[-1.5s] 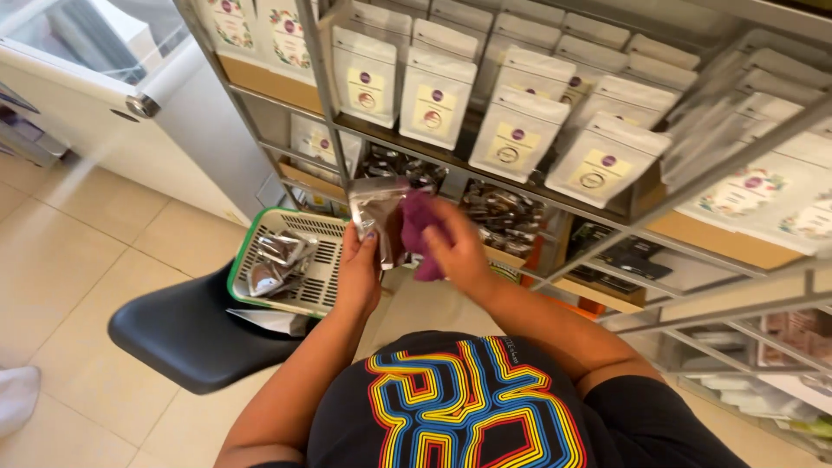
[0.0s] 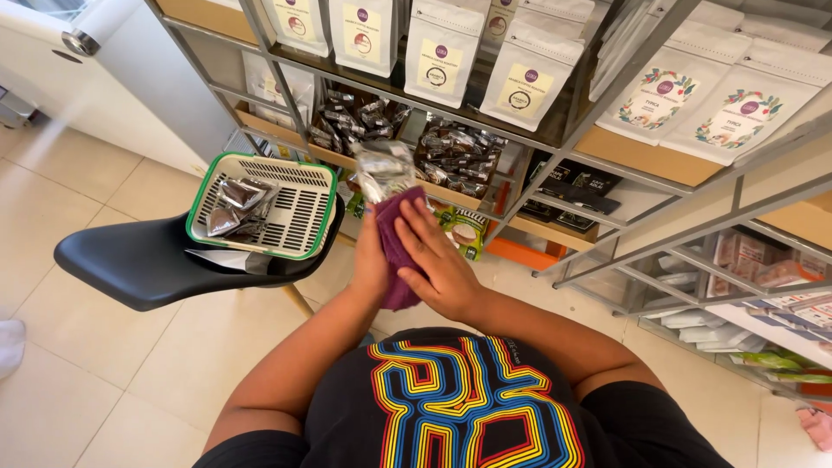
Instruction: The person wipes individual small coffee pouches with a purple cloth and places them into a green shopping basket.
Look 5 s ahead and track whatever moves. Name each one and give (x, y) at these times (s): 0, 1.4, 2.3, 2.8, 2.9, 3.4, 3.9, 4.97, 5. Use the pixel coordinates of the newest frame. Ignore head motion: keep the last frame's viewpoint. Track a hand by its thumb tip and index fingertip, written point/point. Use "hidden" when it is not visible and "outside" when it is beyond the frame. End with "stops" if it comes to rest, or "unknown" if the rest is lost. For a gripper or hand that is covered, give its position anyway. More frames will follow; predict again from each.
purple cloth: (398, 247) (409, 213) (352, 177) (312, 161) (307, 155) (305, 162) (307, 166) (329, 183) (331, 185)
small foil coffee pouch: (386, 179) (371, 189) (312, 160) (265, 167) (258, 167) (250, 169) (253, 163) (266, 168) (268, 169)
left hand: (369, 210)/(404, 194) (363, 195)/(370, 183) (298, 157)/(306, 152) (246, 153)/(251, 164) (231, 152)/(242, 164) (223, 153)/(235, 162) (220, 147)/(222, 148) (244, 150)/(249, 149) (246, 151)/(250, 150)
right hand: (404, 262)/(405, 209) (395, 187)/(395, 176) (338, 144)/(340, 143) (289, 129)/(289, 126) (285, 121)/(285, 118) (274, 135)/(277, 132) (277, 140)/(284, 142) (295, 161)/(293, 155) (297, 163)/(296, 158)

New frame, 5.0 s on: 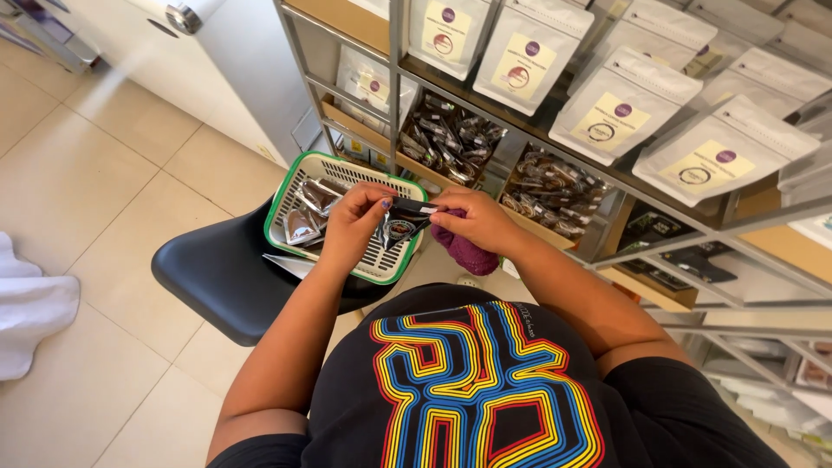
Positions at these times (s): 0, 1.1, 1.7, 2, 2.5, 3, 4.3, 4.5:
purple cloth: (468, 250) (500, 222) (491, 185) (491, 180) (489, 181) (478, 180) (372, 196) (388, 205)
small foil coffee pouch: (404, 224) (484, 185) (484, 154) (478, 148) (473, 152) (472, 150) hidden hidden
left hand: (387, 204)/(391, 203) (457, 205)/(459, 186) (458, 171)/(464, 153) (459, 171)/(465, 153) (458, 171)/(464, 153) (461, 164)/(462, 155) (355, 205)/(356, 207) (353, 189)/(357, 186)
right hand: (435, 220)/(431, 211) (486, 196)/(488, 181) (482, 162)/(489, 157) (479, 156)/(482, 143) (482, 160)/(486, 154) (479, 165)/(486, 153) (374, 203)/(366, 187) (386, 198)/(379, 175)

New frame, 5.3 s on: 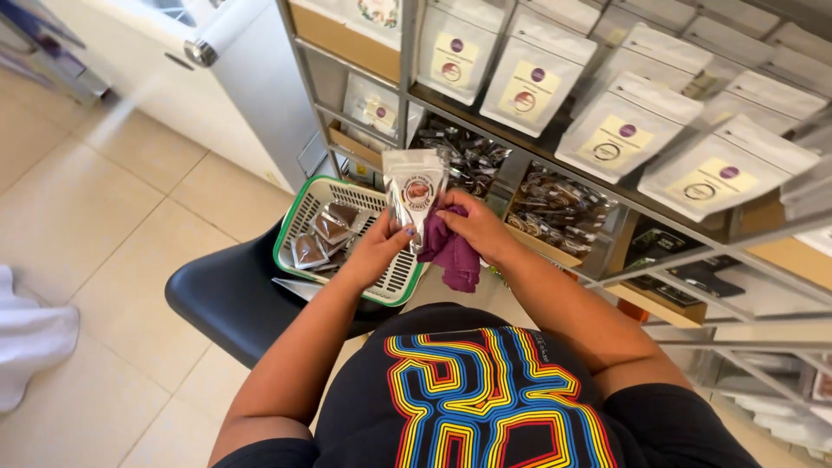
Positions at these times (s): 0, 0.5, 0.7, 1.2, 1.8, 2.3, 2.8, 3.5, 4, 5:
purple cloth: (451, 250) (468, 177) (471, 158) (490, 204) (442, 199) (434, 256) (500, 287) (482, 212) (472, 195) (467, 198)
small foil coffee pouch: (415, 192) (441, 153) (437, 154) (471, 148) (407, 142) (402, 183) (509, 224) (490, 185) (478, 177) (463, 173)
left hand: (411, 233)/(404, 198) (453, 230)/(455, 199) (460, 226)/(457, 196) (463, 190)/(429, 147) (402, 193)/(429, 172) (410, 201)/(380, 169) (484, 264)/(497, 224) (479, 243)/(483, 221) (478, 242)/(483, 224) (478, 231)/(479, 221)
right hand: (441, 214)/(438, 209) (440, 237)/(428, 192) (449, 223)/(437, 182) (490, 186)/(483, 160) (448, 230)/(433, 181) (432, 244)/(426, 208) (488, 250)/(484, 254) (485, 198)/(486, 185) (475, 184)/(481, 174) (466, 183)/(470, 177)

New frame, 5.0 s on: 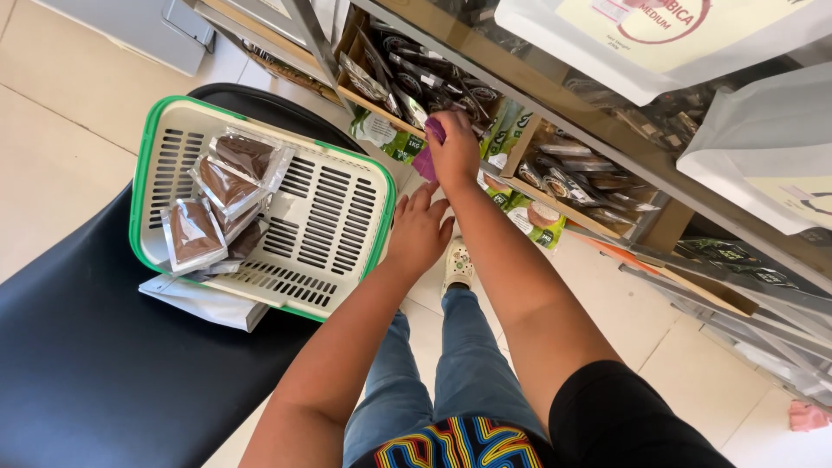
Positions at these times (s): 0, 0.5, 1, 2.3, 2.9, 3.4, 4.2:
purple cloth: (428, 156) (400, 232) (342, 217) outside outside outside outside
small foil coffee pouch: (419, 114) (454, 134) hidden hidden hidden hidden hidden
small foil coffee pouch: (248, 155) (248, 155) (248, 155) (391, 129) (620, 275) (658, 380) (618, 282)
left hand: (448, 223)/(449, 202) (380, 228)/(387, 209) (307, 261)/(289, 244) (431, 439)/(441, 349) outside outside outside
right hand: (425, 125)/(432, 114) (398, 214)/(409, 187) (281, 211)/(270, 189) outside outside outside outside

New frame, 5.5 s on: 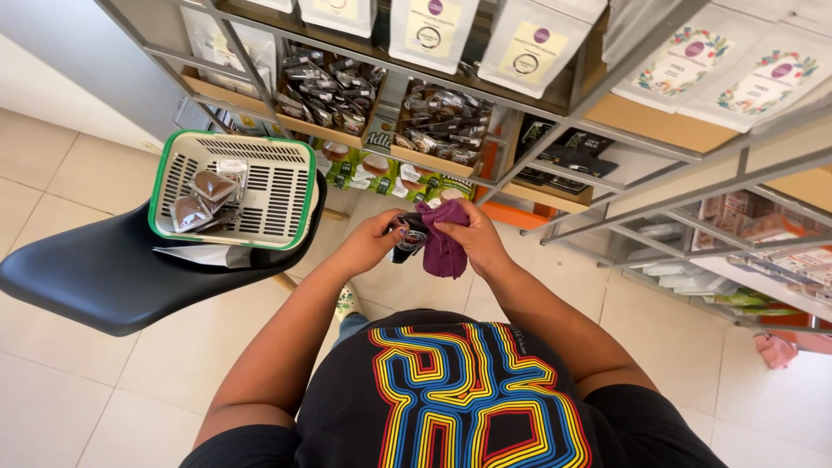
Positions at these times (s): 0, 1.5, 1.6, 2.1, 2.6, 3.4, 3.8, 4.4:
purple cloth: (445, 241) (372, 128) (367, 114) (376, 88) (371, 83) (371, 71) (372, 74) (259, 164)
small foil coffee pouch: (412, 234) (375, 97) (364, 89) hidden hidden hidden hidden hidden
left hand: (406, 231)/(411, 220) (361, 171)/(349, 147) (360, 170)/(349, 146) (356, 171)/(347, 148) (357, 175)/(350, 153) (355, 183)/(351, 167) (354, 180)/(350, 167) (262, 170)/(250, 164)
right hand: (439, 223)/(440, 204) (379, 97)/(382, 99) (375, 85)/(378, 87) (393, 49)/(394, 50) (362, 40)/(377, 32) (376, 24)/(386, 18) (383, 29)/(390, 22) (250, 163)/(249, 153)

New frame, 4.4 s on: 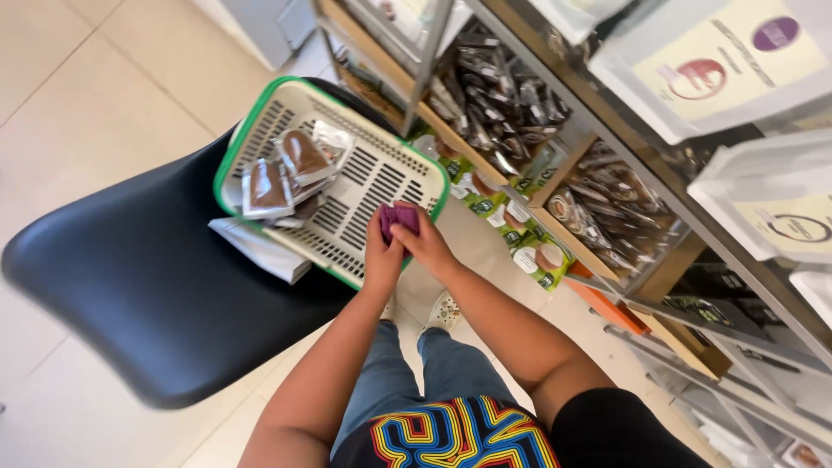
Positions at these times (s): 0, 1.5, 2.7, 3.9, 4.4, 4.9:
purple cloth: (399, 222) (341, 311) (578, 199) (535, 62) (530, 120) (371, 227)
small foil coffee pouch: (266, 187) (264, 297) (554, 166) hidden hidden hidden
left hand: (399, 229)/(382, 207) (245, 282)/(245, 257) (535, 197)/(511, 158) (527, 170)/(528, 151) (488, 179)/(487, 155) (364, 219)/(357, 207)
right hand: (394, 228)/(395, 206) (291, 307)/(300, 266) (580, 161)/(578, 161) (574, 94)/(580, 88) (533, 82)/(539, 72) (354, 202)/(351, 193)

